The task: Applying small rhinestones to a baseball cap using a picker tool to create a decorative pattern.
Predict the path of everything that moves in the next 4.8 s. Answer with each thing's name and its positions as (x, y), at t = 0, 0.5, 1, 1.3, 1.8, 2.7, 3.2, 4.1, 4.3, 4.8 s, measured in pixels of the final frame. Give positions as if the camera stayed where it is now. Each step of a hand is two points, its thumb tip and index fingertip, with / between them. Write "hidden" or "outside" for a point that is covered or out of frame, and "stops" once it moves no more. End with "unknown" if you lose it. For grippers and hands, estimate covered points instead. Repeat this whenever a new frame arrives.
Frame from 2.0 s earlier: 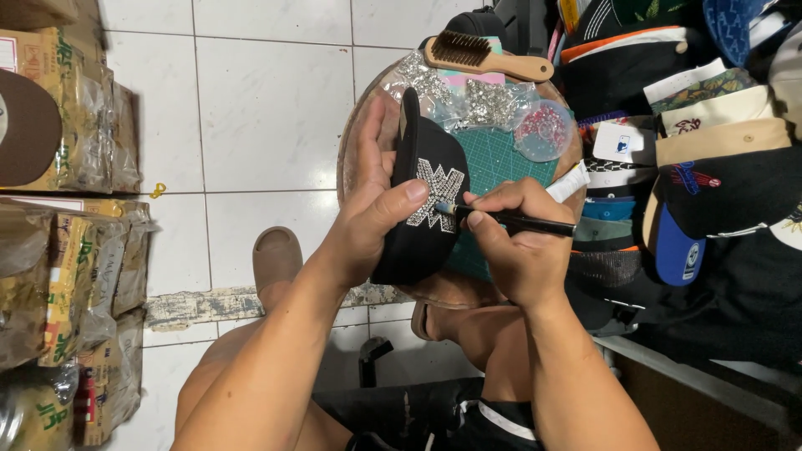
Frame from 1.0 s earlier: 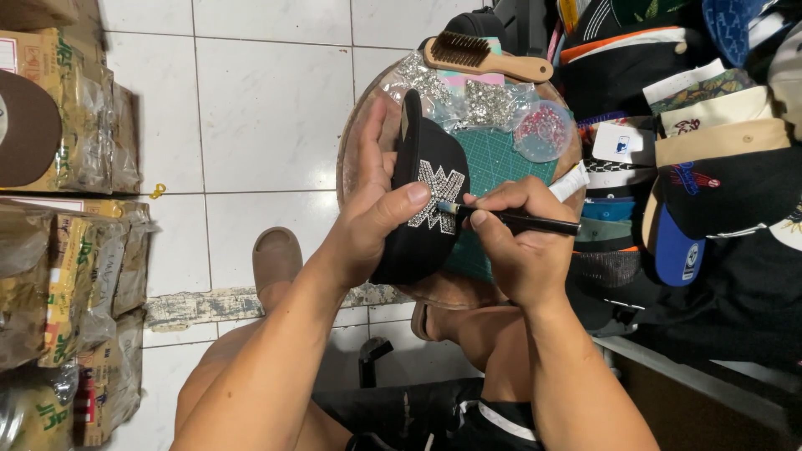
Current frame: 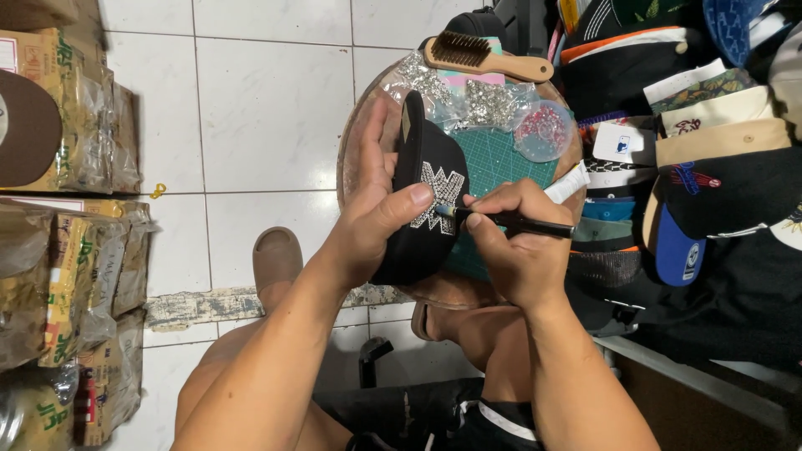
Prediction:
black rhinestone picker pen with blue tip: (505, 220) (510, 217) (504, 220) (563, 200) (586, 192) (530, 197) (545, 195) (535, 183) (527, 201) (511, 189)
left hand: (420, 188)/(385, 101) (424, 186)/(387, 101) (426, 190)/(386, 103) (390, 164)/(378, 95) (367, 142)/(402, 97) (399, 172)/(380, 108) (377, 135)/(441, 141) (416, 180)/(372, 101) (419, 183)/(369, 93) (434, 189)/(369, 88)
right hand: (472, 212)/(479, 213) (479, 208)/(485, 208) (472, 211)/(477, 213) (539, 199)/(543, 196) (569, 189)/(573, 182) (498, 196)/(502, 190) (526, 197)/(524, 190) (520, 176)/(517, 181) (490, 196)/(503, 191) (529, 177)/(516, 179)

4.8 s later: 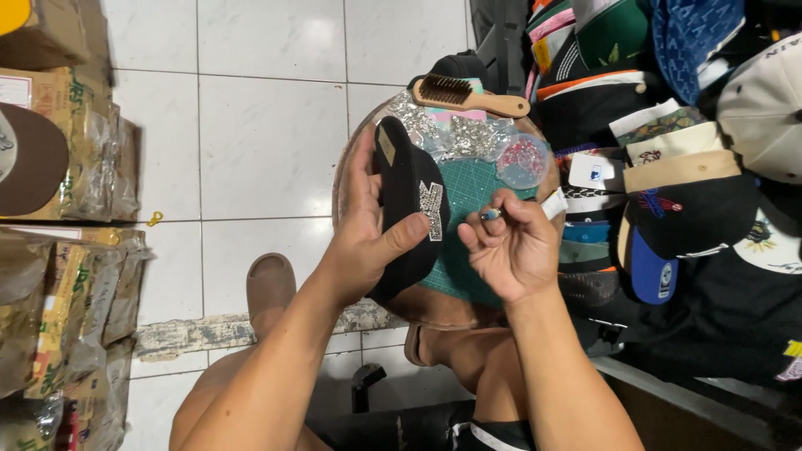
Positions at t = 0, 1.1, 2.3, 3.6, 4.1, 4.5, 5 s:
black baseball cap with rhinestone logo: (411, 208) (399, 205) (382, 206) (365, 195) stops
black rhinestone picker pen with blue tip: (494, 214) (524, 184) (521, 173) (535, 185) (470, 220) (467, 215) (489, 221)
left hand: (421, 215)/(362, 126) (385, 193)/(341, 128) (318, 168)/(333, 115) (306, 175)/(313, 107) (310, 181)/(303, 110) (312, 181)/(304, 112) (318, 182)/(308, 111)
right hand: (510, 204)/(498, 205) (507, 175)/(504, 176) (471, 191)/(493, 182) (511, 173)/(490, 184) (456, 208)/(459, 197) (460, 201)/(463, 192) (473, 211)/(475, 201)

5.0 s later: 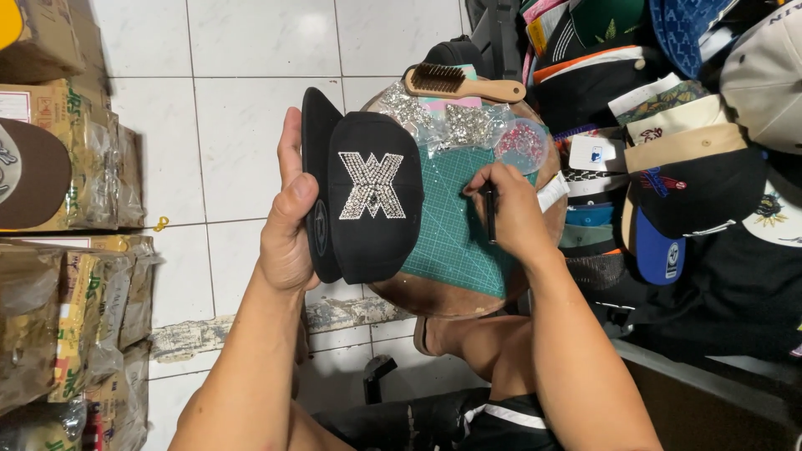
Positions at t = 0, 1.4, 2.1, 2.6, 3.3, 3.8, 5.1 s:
black baseball cap with rhinestone logo: (362, 192) (360, 188) (360, 187) (349, 184) (334, 184) (333, 186) (345, 185)
black rhinestone picker pen with blue tip: (490, 209) (513, 189) (509, 195) (496, 180) (448, 185) (444, 184) (490, 186)
left hand: (311, 181)/(299, 109) (315, 184)/(294, 109) (321, 185)/(296, 109) (298, 179)/(279, 107) (279, 182)/(264, 109) (275, 183)/(262, 113) (305, 185)/(276, 109)
right hand: (473, 200)/(475, 190) (481, 183)/(463, 174) (478, 188)/(460, 172) (471, 179)/(468, 173) (423, 189)/(427, 171) (434, 181)/(433, 172) (474, 187)/(472, 186)

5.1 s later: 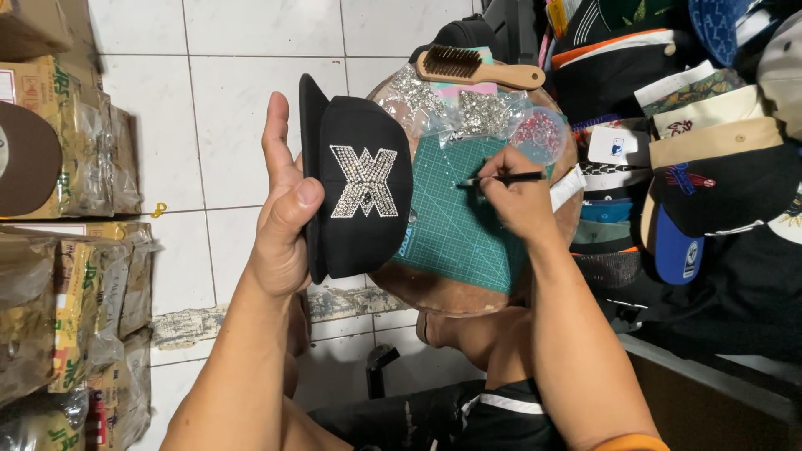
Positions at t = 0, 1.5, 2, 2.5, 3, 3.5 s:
black baseball cap with rhinestone logo: (356, 182) (405, 207) stops
black rhinestone picker pen with blue tip: (504, 179) (507, 224) (491, 228) (487, 229) (502, 219) (487, 226)
left hand: (315, 185)/(280, 96) (388, 200)/(345, 120) (395, 203)/(349, 121) (398, 205)/(350, 121) (380, 192)/(354, 122) (386, 192)/(352, 119)
right hand: (487, 179)/(485, 179) (478, 220)/(478, 216) (459, 217)/(456, 216) (456, 218)/(452, 218) (469, 216)/(468, 212) (452, 219)/(452, 215)

